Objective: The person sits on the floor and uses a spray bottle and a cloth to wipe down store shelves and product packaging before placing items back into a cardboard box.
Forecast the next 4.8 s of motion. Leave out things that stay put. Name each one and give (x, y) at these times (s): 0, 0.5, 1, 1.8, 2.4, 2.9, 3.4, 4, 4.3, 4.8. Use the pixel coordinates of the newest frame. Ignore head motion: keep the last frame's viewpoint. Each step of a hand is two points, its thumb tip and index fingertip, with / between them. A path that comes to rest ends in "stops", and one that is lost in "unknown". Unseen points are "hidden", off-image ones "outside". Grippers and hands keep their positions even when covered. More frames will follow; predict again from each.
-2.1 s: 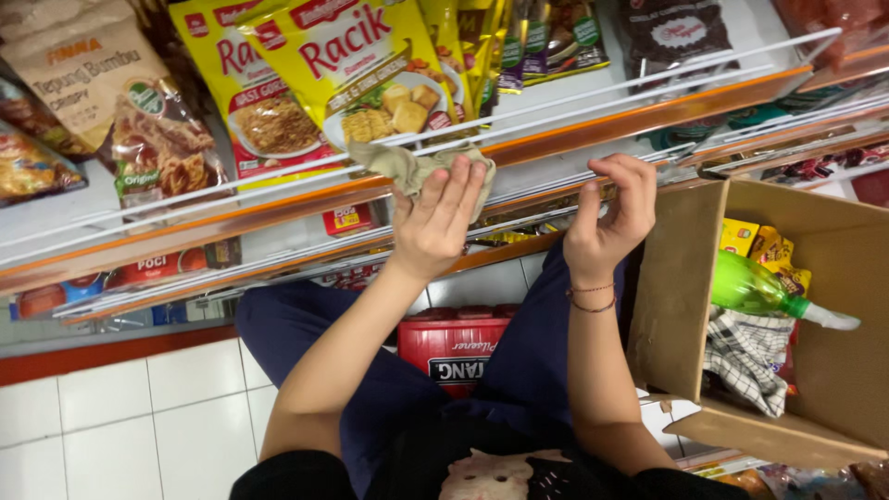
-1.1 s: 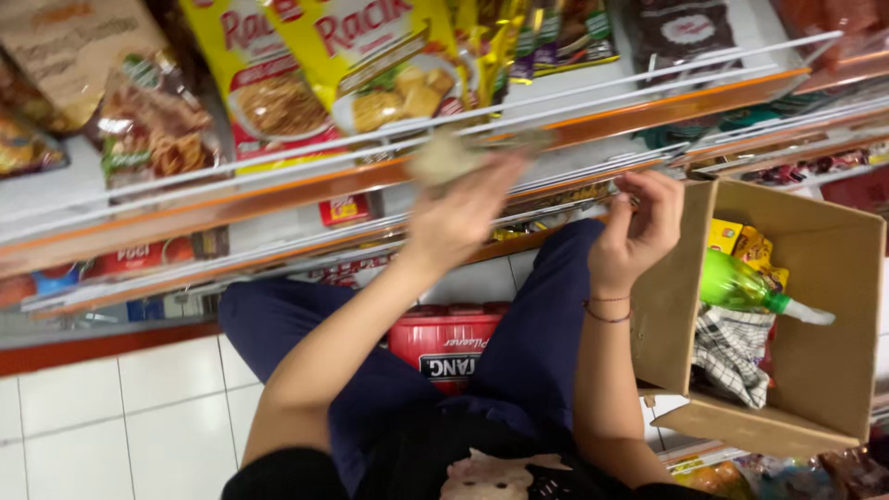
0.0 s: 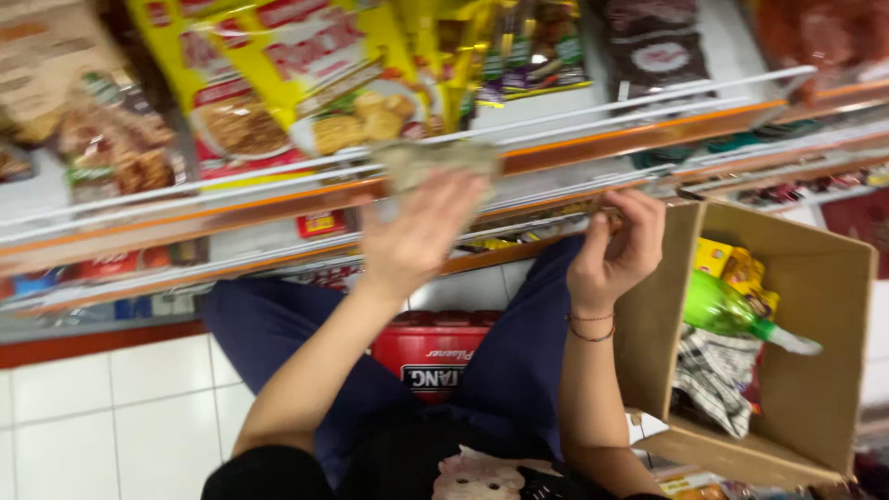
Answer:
beige cloth: (435, 167) (329, 187) (113, 235) (14, 253) outside (77, 219) outside outside outside outside
left hand: (446, 212)/(464, 177) (361, 212)/(365, 175) (201, 239)/(138, 219) (114, 249)/(48, 232) outside (119, 241)/(100, 218) outside outside outside outside
right hand: (602, 209)/(608, 196) (400, 221)/(393, 207) (305, 217)/(286, 205) (216, 200)/(176, 171) (178, 220)/(144, 203) (40, 265)/outside outside outside outside outside

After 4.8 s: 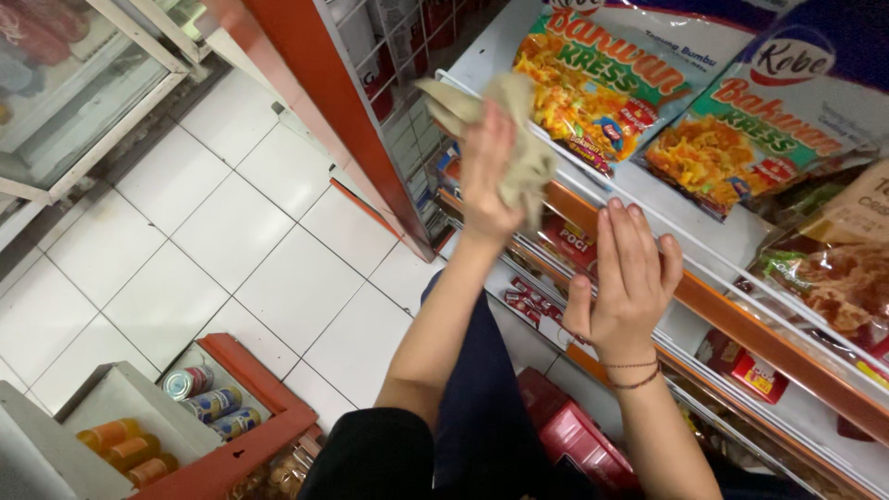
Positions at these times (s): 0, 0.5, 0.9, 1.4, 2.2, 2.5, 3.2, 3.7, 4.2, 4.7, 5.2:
beige cloth: (497, 135) (582, 178) (690, 231) (661, 216) (859, 403) outside outside outside outside outside outside
left hand: (530, 172)/(506, 122) (624, 225)/(603, 166) (747, 313)/(726, 240) (702, 272)/(695, 215) (842, 433)/outside outside outside outside outside outside outside
right hand: (584, 268)/(605, 212) (657, 331)/(654, 293) (773, 402)/(775, 361) (873, 470)/(875, 432) outside outside outside outside outside outside outside

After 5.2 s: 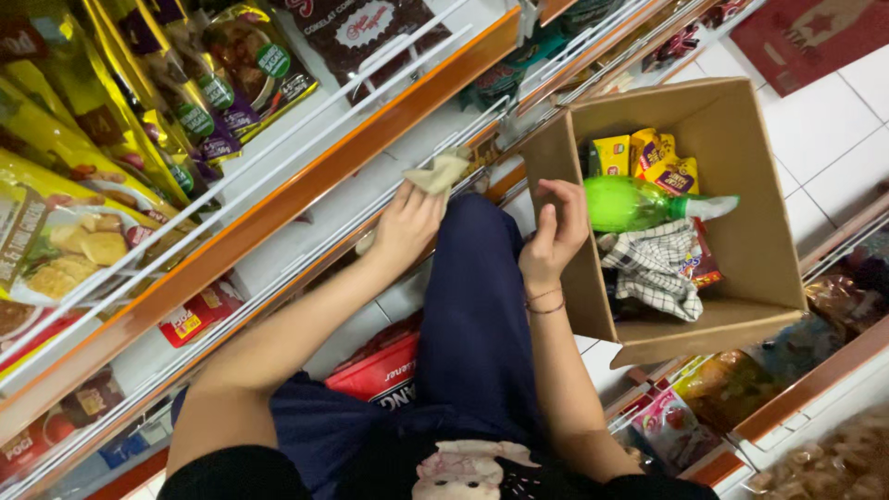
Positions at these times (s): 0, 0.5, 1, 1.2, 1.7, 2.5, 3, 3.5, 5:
beige cloth: (433, 178) (474, 128) (471, 112) (458, 131) (318, 241) (281, 283) (286, 283) (326, 261) (212, 349)
left hand: (429, 214)/(437, 185) (466, 168)/(475, 133) (463, 156)/(465, 121) (449, 170)/(450, 141) (325, 269)/(324, 258) (279, 308)/(281, 289) (300, 309)/(289, 288) (338, 292)/(323, 253) (218, 358)/(212, 340)
right hand: (547, 201)/(542, 185) (519, 188)/(511, 176) (497, 180)/(488, 170) (472, 178)/(467, 167) (413, 194)/(406, 183) (367, 231)/(345, 202) (387, 251)/(365, 228) (398, 245)/(373, 223) (316, 297)/(297, 282)

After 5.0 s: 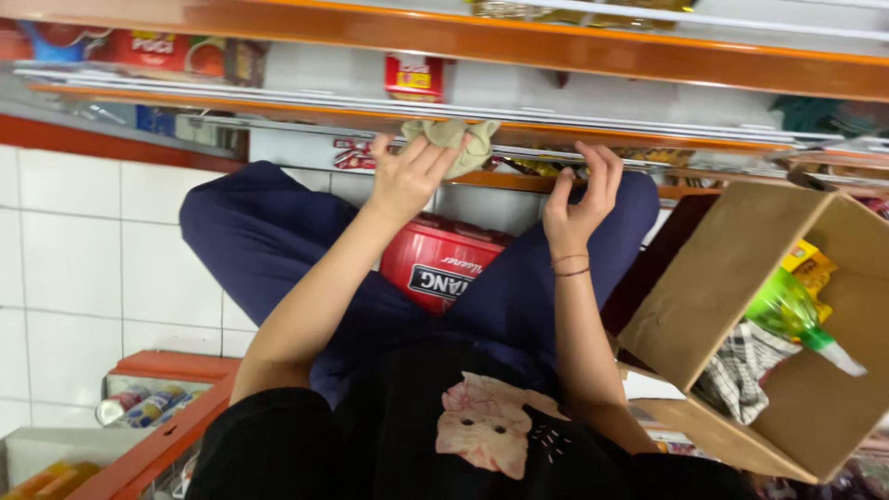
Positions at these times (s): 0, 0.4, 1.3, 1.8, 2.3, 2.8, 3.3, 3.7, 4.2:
beige cloth: (451, 142) (355, 135) (385, 131) (298, 141) (108, 137) (48, 135) (83, 141) outside (7, 148)
left hand: (444, 154)/(465, 134) (346, 167)/(345, 131) (375, 153)/(386, 142) (326, 143)/(277, 131) (158, 124)/(95, 133) (86, 114)/(36, 122) (146, 127)/(70, 126) (59, 135)/outside (32, 144)/outside
right hand: (569, 172)/(579, 147) (520, 169)/(525, 143) (491, 174)/(490, 150) (348, 177)/(332, 157) (289, 180)/(269, 162) (197, 161)/(177, 137) (150, 184)/(107, 139) (154, 181)/(114, 134) (155, 180)/(119, 142)

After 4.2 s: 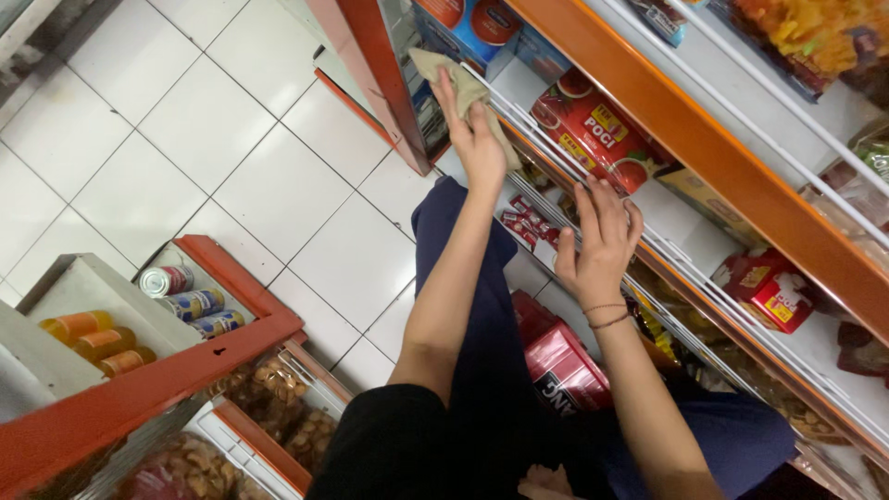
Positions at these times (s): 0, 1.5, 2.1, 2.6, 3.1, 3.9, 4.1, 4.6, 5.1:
beige cloth: (461, 97) (544, 184) (547, 190) (579, 207) (597, 217) (531, 173) (525, 150) (439, 70) (427, 58)
blue box with red circles: (469, 22) (473, 26) (485, 40) (492, 32) stops
left hand: (475, 106)/(443, 69) (503, 94)/(485, 64) (515, 95)/(505, 78) (541, 146)/(545, 112) (578, 157)/(578, 109) (528, 184)/(516, 156) (552, 174)/(523, 143) (456, 82)/(449, 69) (453, 77)/(446, 67)
right hand: (569, 227)/(579, 186) (552, 212)/(568, 183) (555, 210)/(572, 184) (564, 225)/(611, 201) (598, 236)/(632, 206) (581, 240)/(591, 189) (573, 218)/(580, 179) (557, 210)/(560, 177) (564, 220)/(566, 190)

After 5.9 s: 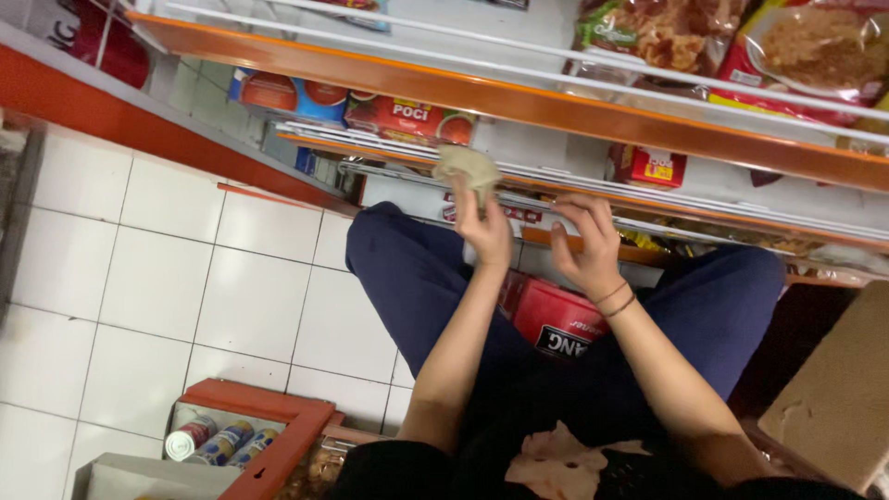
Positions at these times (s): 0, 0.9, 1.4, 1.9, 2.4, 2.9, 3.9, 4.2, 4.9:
beige cloth: (467, 171) (610, 193) (782, 223) (881, 252) outside outside hidden hidden outside
black and white checkered cloth: hidden hidden outside outside outside outside outside outside (867, 222)
left hand: (488, 187)/(465, 168) (610, 211)/(633, 197) (781, 242)/(816, 227) (879, 268)/outside outside outside outside outside (855, 246)/outside
right hand: (559, 223)/(557, 207) (673, 249)/(681, 232) (811, 301)/(834, 289) outside outside outside outside outside outside

